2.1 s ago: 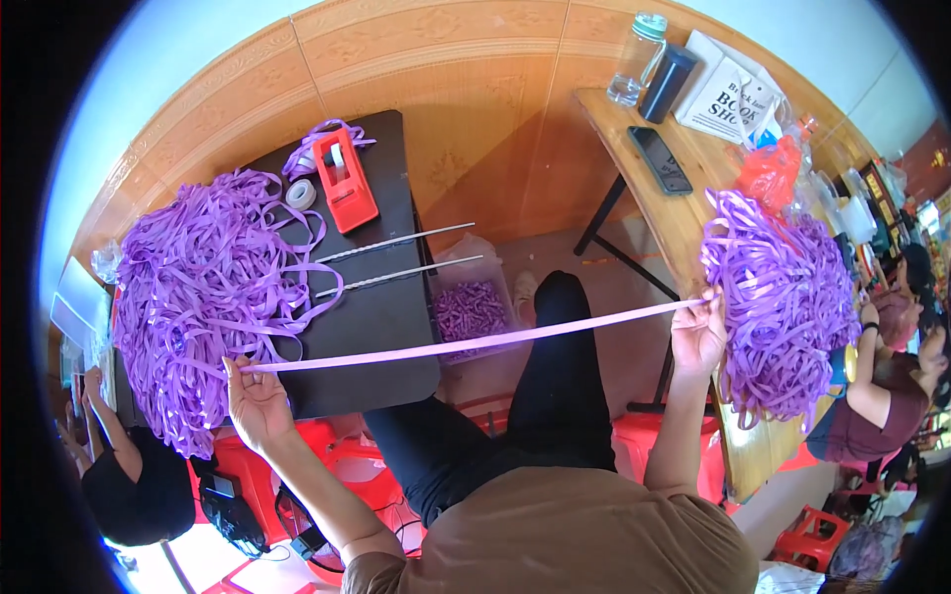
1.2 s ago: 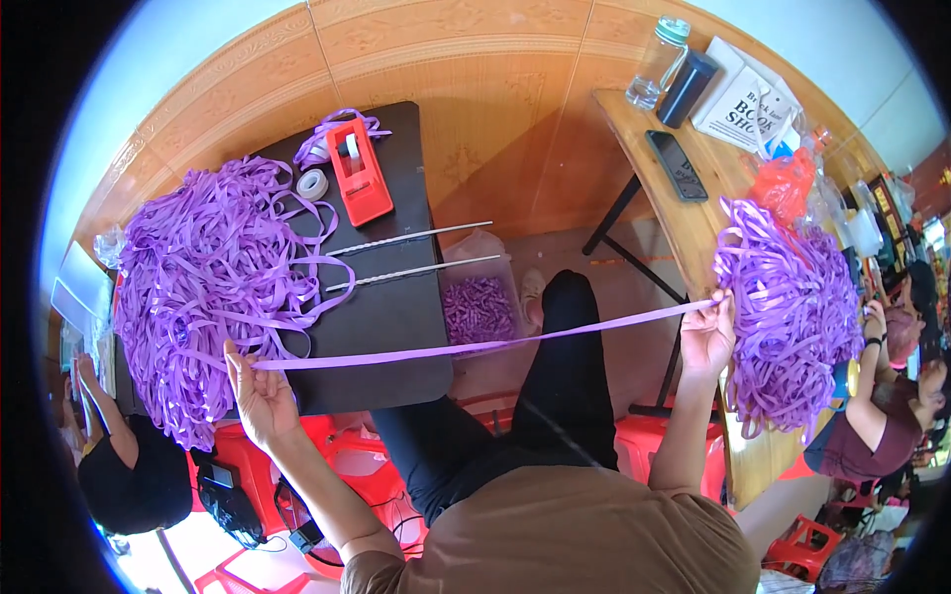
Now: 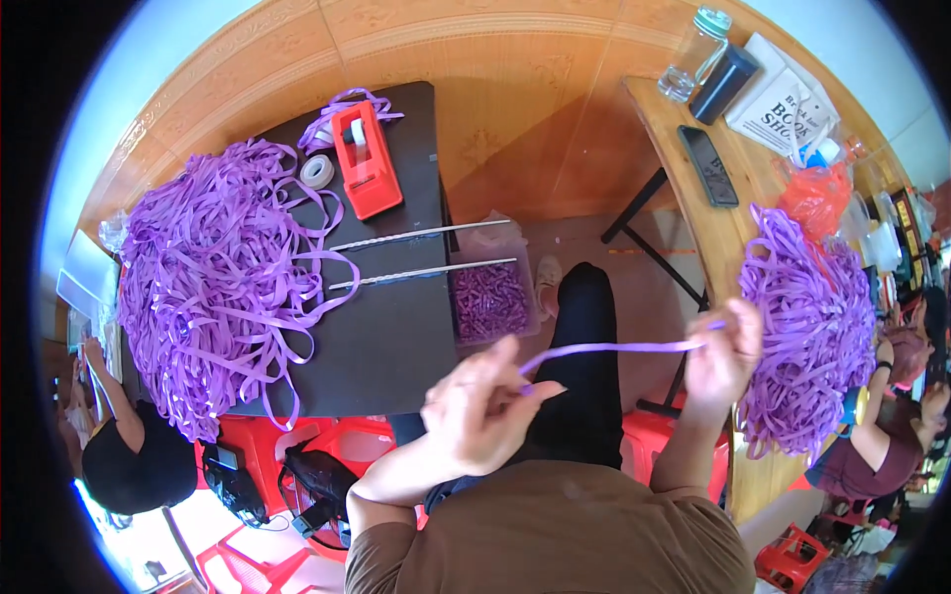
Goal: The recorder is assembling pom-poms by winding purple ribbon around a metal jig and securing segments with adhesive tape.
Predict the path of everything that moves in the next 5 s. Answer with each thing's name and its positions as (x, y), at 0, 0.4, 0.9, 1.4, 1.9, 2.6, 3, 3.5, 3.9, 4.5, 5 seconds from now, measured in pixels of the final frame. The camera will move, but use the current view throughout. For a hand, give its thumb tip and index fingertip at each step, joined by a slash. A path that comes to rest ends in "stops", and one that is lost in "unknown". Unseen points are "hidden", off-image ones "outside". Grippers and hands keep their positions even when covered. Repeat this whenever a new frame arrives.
purple ribbon strip: (609, 347) (574, 379) (561, 374) (563, 378) (561, 398) (553, 417) (555, 422) (555, 373) (553, 336) (501, 237) (484, 256)
left hand: (551, 385)/(514, 335) (559, 379)/(563, 333) (558, 392)/(555, 343) (548, 381)/(558, 384) (545, 397)/(550, 399) (544, 417)/(543, 419) (543, 420)/(545, 419) (537, 387)/(545, 392) (545, 375)/(548, 377) (508, 273)/(509, 263) (494, 293)/(501, 282)
right hand: (710, 330)/(733, 296) (575, 388)/(578, 365) (584, 370)/(583, 358) (572, 378)/(566, 364) (569, 397)/(558, 385) (559, 423)/(546, 414) (557, 428)/(548, 419) (567, 383)/(563, 366) (572, 324)/(567, 309) (497, 209)/(489, 191) (471, 269)/(466, 253)

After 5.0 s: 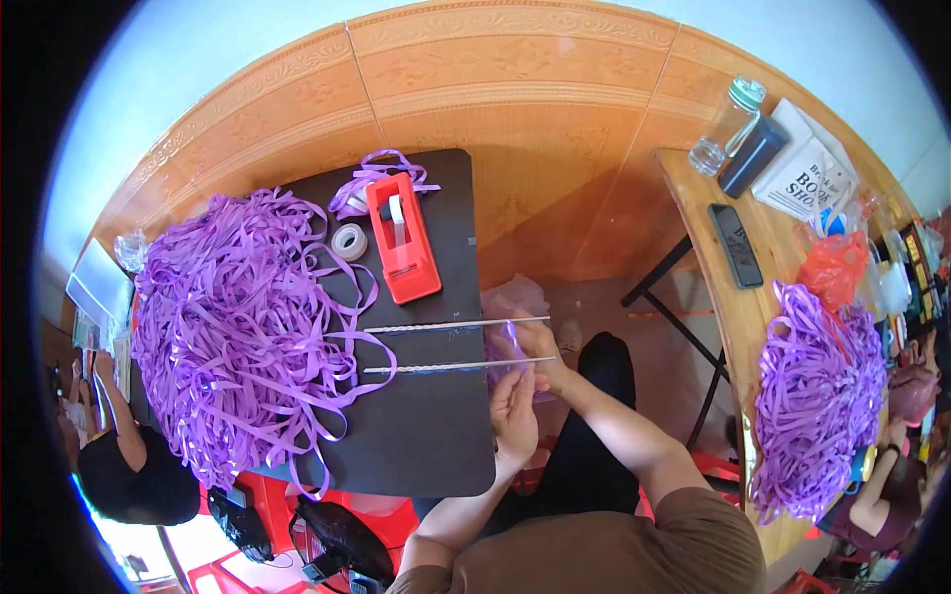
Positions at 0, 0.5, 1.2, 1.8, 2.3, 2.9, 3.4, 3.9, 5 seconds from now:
purple ribbon strip: (514, 339) (517, 371) (518, 402) (523, 406) (524, 396) (517, 391) (513, 299) (515, 341) (520, 362)
left hand: (524, 378)/(532, 367) (525, 445)/(540, 442) (523, 453)/(515, 440) (528, 460)/(530, 457) (532, 472)/(533, 471) (517, 461)/(542, 458) (544, 422)/(553, 403) (515, 352)/(515, 335) (528, 444)/(529, 448)
right hand: (500, 349)/(496, 333) (528, 432)/(527, 445) (528, 500)/(519, 500) (536, 508)/(528, 508) (540, 451)/(525, 444) (538, 401)/(525, 388) (498, 260)/(499, 275) (517, 355)/(512, 359) (540, 433)/(524, 423)

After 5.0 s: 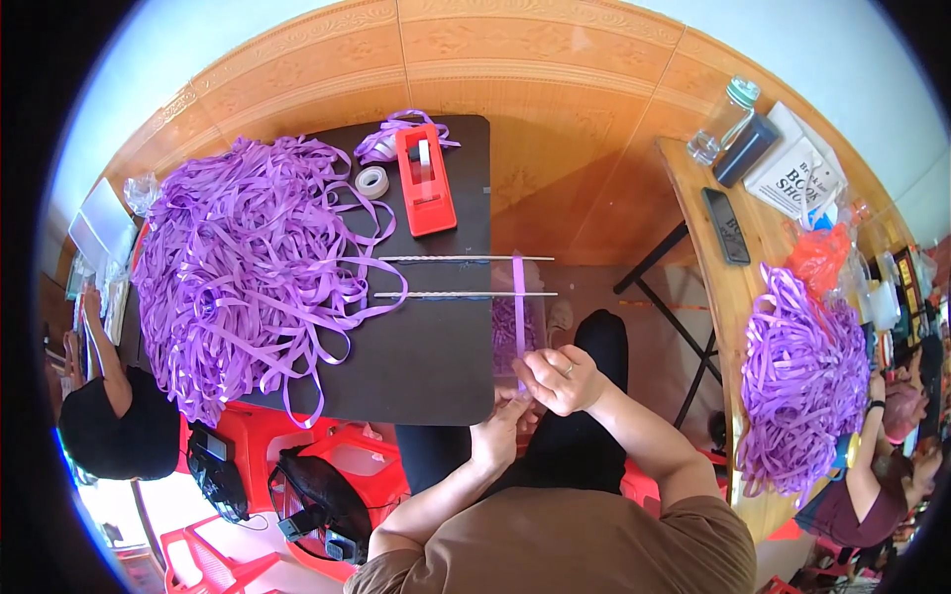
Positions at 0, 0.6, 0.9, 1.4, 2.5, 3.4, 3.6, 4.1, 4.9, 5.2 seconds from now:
purple ribbon strip: (520, 309) (518, 274) (520, 272) (515, 291) (513, 280) (516, 279) (517, 275) (523, 288) (522, 297) (519, 275)
left hand: (522, 393)/(523, 398) (532, 367)/(527, 346) (530, 321)/(522, 301) (516, 293)/(518, 278) (518, 316)/(523, 293) (472, 289)/(526, 293) (469, 285)/(528, 296) stops
right hand: (535, 380)/(521, 366) (543, 275)/(534, 257) (509, 239)/(514, 242) (519, 292)/(511, 290) (519, 310)/(507, 306) (561, 284)/(552, 283) (481, 211)/(475, 212) (432, 179)/(434, 185) (456, 230)/(463, 231) (523, 239)/(531, 245)

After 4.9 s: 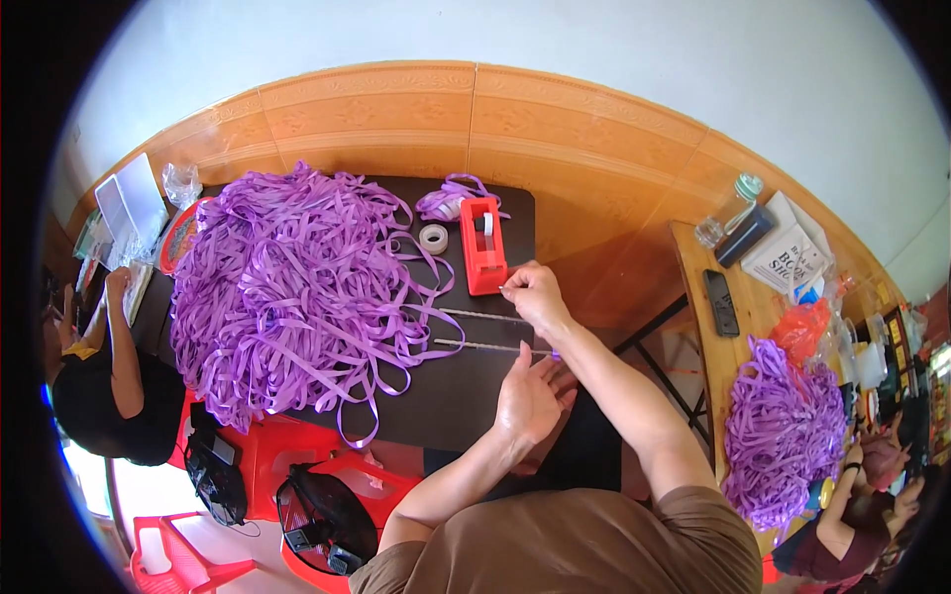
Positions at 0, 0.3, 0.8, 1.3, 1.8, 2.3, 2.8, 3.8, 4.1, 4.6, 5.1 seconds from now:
purple ribbon strip: (556, 355) (554, 337) (553, 341) (554, 340) (555, 340) (554, 345) (553, 331) (554, 340) stops
right hand: (501, 291)/(506, 293) (561, 308)/(567, 313) (557, 344)/(568, 345) (557, 345)/(569, 344) (556, 342)/(567, 343) (549, 343)/(568, 341) (548, 343)/(560, 335) (573, 337)/(568, 319) (551, 340)/(557, 314) (549, 339)/(556, 312) (573, 344)/(570, 323)

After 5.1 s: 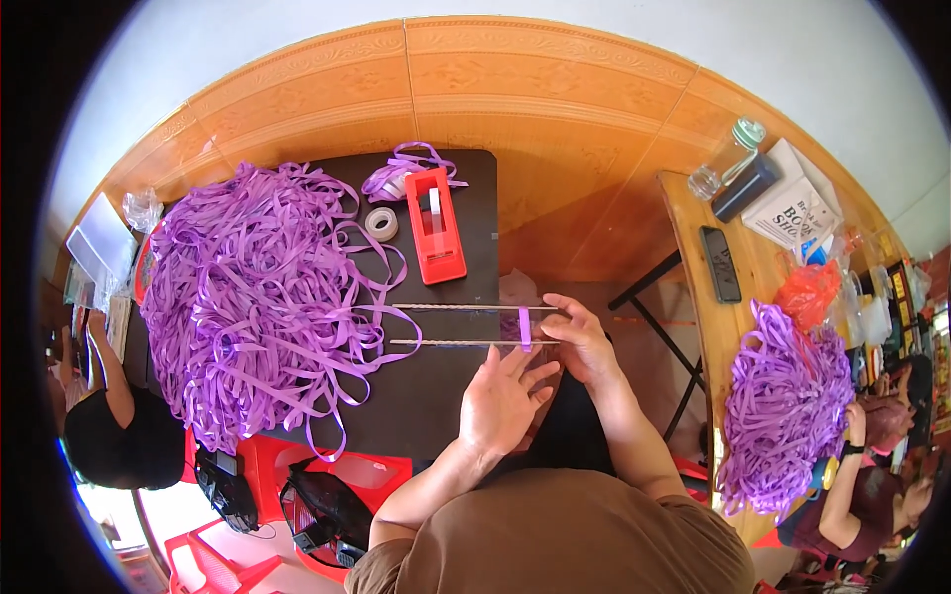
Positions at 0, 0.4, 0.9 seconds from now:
right hand: (550, 327)/(546, 300) (529, 326)/(524, 300) (519, 324)/(505, 299)

